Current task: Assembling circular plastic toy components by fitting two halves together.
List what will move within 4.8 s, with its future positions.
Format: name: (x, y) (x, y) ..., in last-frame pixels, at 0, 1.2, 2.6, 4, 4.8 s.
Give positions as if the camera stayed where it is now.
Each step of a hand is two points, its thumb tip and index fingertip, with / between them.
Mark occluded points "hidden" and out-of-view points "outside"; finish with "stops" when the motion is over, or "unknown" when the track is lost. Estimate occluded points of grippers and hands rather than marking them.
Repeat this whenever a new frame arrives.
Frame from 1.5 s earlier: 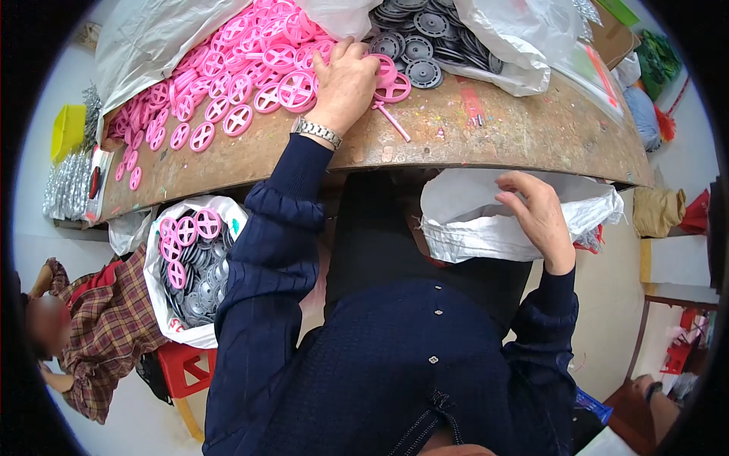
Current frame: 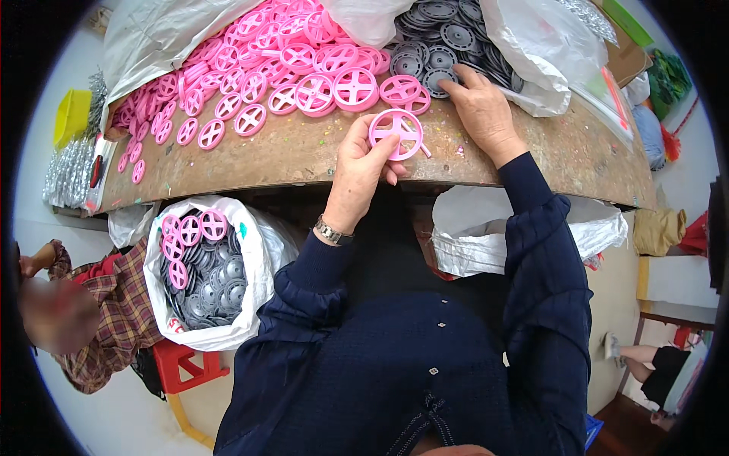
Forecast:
pink spoked plastic wheel: (395, 135) (430, 154) (454, 166) hidden hidden
gray plastic hubcap disc: (440, 82) (432, 158) (454, 170) hidden hidden
pink spoked plastic wheel: (401, 91) (401, 91) (401, 91) (413, 128) (401, 132)
left hand: (393, 133)/(393, 121) (424, 164)/(425, 138) (446, 185)/(444, 143) (409, 140)/(409, 126) (391, 129)/(392, 122)
right hand: (460, 94)/(447, 82) (452, 157)/(449, 142) (461, 177)/(462, 157) (433, 136)/(426, 122) (457, 94)/(454, 87)

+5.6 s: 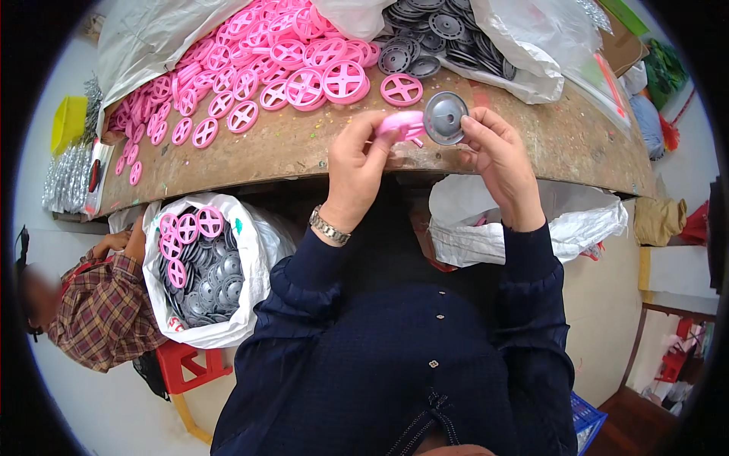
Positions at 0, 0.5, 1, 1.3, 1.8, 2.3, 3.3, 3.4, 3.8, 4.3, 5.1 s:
pink spoked plastic wheel: (401, 127) (422, 137) (426, 149) (425, 152) (442, 166) (445, 211) (470, 239) (473, 239) (529, 210) hidden hidden
gray plastic hubcap disc: (447, 119) (437, 138) (429, 152) (426, 154) (442, 171) (443, 216) (467, 240) (471, 239) hidden hidden hidden
pink spoked plastic wheel: (344, 80) (344, 80) (344, 80) (344, 80) (344, 80) (344, 80) (344, 80) (344, 80) (344, 80) (341, 79) (408, 149)
left hand: (390, 130)/(392, 121) (408, 156)/(399, 112) (419, 156)/(420, 138) (413, 155)/(418, 140) (437, 179)/(436, 157) (436, 203)/(437, 201) (459, 249)/(465, 208) (464, 247)/(470, 202) (393, 126)/(371, 87) (355, 86)/(342, 76) (405, 155)/(396, 125)
right hand: (468, 119)/(463, 121) (458, 133)/(456, 135) (449, 144)/(455, 142) (443, 158)/(443, 142) (452, 166)/(454, 159) (447, 212)/(450, 200) (469, 240)/(471, 226) (472, 236)/(476, 221) (533, 211)/(540, 200) (492, 208)/(495, 198) (428, 134)/(422, 125)

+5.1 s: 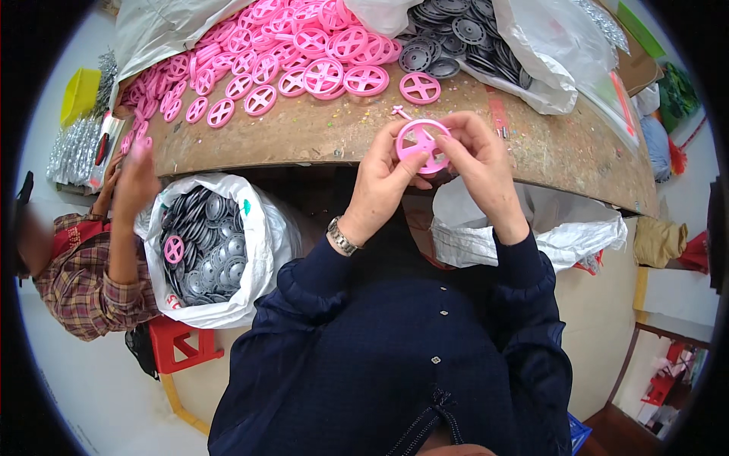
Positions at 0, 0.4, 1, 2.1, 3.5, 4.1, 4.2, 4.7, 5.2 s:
pink spoked plastic wheel: (424, 146) (389, 128) (394, 129) (410, 135) (450, 160) (470, 189) (476, 192) hidden hidden
gray plastic hubcap disc: (443, 68) (443, 68) (445, 76) (448, 126) (450, 162) (466, 193) (472, 198) hidden hidden
pink spoked plastic wheel: (420, 88) (420, 88) (420, 88) (420, 88) (420, 88) (420, 88) (420, 88) (420, 100) (455, 130)
left hand: (420, 151)/(414, 122) (384, 128)/(387, 117) (390, 128)/(392, 117) (405, 137)/(407, 122) (447, 176)/(444, 138) (456, 202)/(464, 162) (466, 208)/(473, 168) (437, 119)/(427, 88) (449, 146)/(454, 102)
right hand: (444, 134)/(439, 124) (433, 104)/(433, 93) (449, 79)/(462, 72) (461, 120)/(459, 114) (461, 168)/(457, 156) (471, 186)/(466, 180) (476, 192)/(472, 188) (519, 206)/(527, 197) (486, 141)/(487, 125)

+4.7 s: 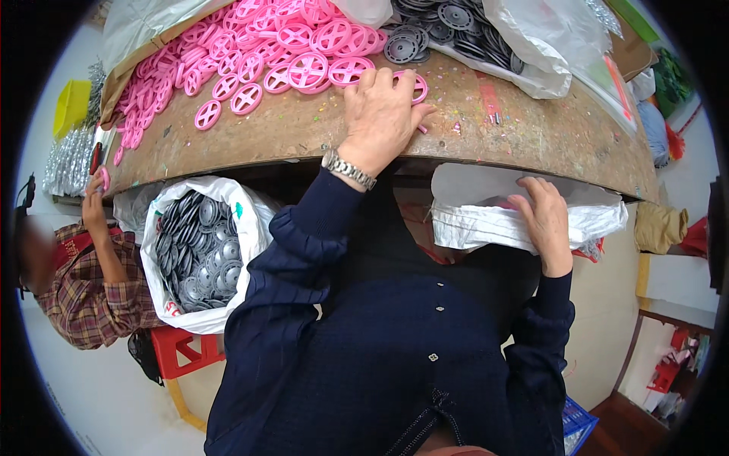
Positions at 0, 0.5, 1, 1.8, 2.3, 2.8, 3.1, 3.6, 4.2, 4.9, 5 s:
pink spoked plastic wheel: (408, 88) (444, 117) (391, 110) (384, 105) (419, 120) (435, 143) (436, 147) (447, 154) (522, 191) hidden hidden
gray plastic hubcap disc: (401, 48) (401, 48) (401, 48) (421, 58) (420, 124) (434, 150) (436, 153) (446, 158) (520, 197) hidden hidden
pink spoked plastic wheel: (350, 71) (350, 71) (350, 71) (350, 71) (350, 71) (350, 71) (350, 71) (350, 71) (353, 70) (428, 129) (418, 120)
left hand: (427, 107)/(415, 76) (440, 134)/(443, 88) (390, 114)/(387, 99) (380, 109)/(378, 92) (412, 132)/(412, 106) (425, 153)/(428, 132) (435, 142)/(437, 139) (440, 172)/(445, 128) (361, 86)/(360, 67) (416, 151)/(422, 142) (410, 141)/(411, 113)
right hand: (516, 193)/(525, 184) (478, 127)/(479, 110) (421, 71)/(420, 68) (427, 54)/(438, 53) (435, 116)/(441, 109) (445, 146)/(446, 138) (446, 149)/(444, 143) (451, 167)/(450, 151) (532, 199)/(535, 187) (440, 112)/(434, 106) (430, 108)/(427, 102)

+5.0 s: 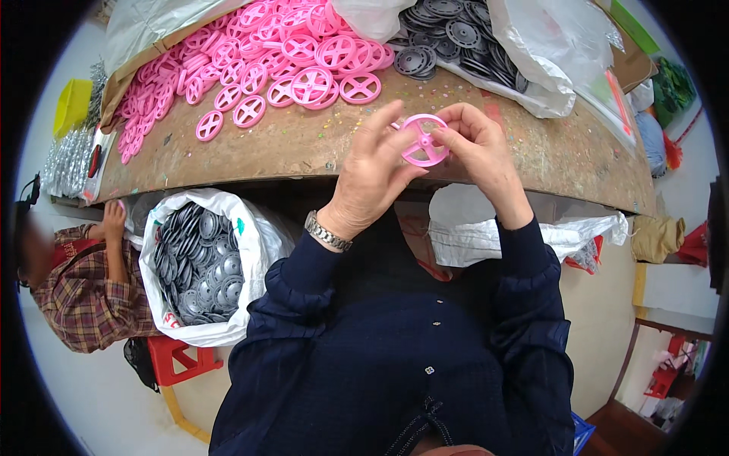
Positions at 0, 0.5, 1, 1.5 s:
pink spoked plastic wheel: (424, 140) (388, 124) stops
gray plastic hubcap disc: (411, 62) (410, 61) (413, 63) (428, 81)
left hand: (415, 162)/(418, 135) (383, 124)/(382, 109) stops
right hand: (436, 128)/(432, 121) (411, 61)/(417, 50) (408, 68)/(415, 50) (436, 70)/(443, 75)

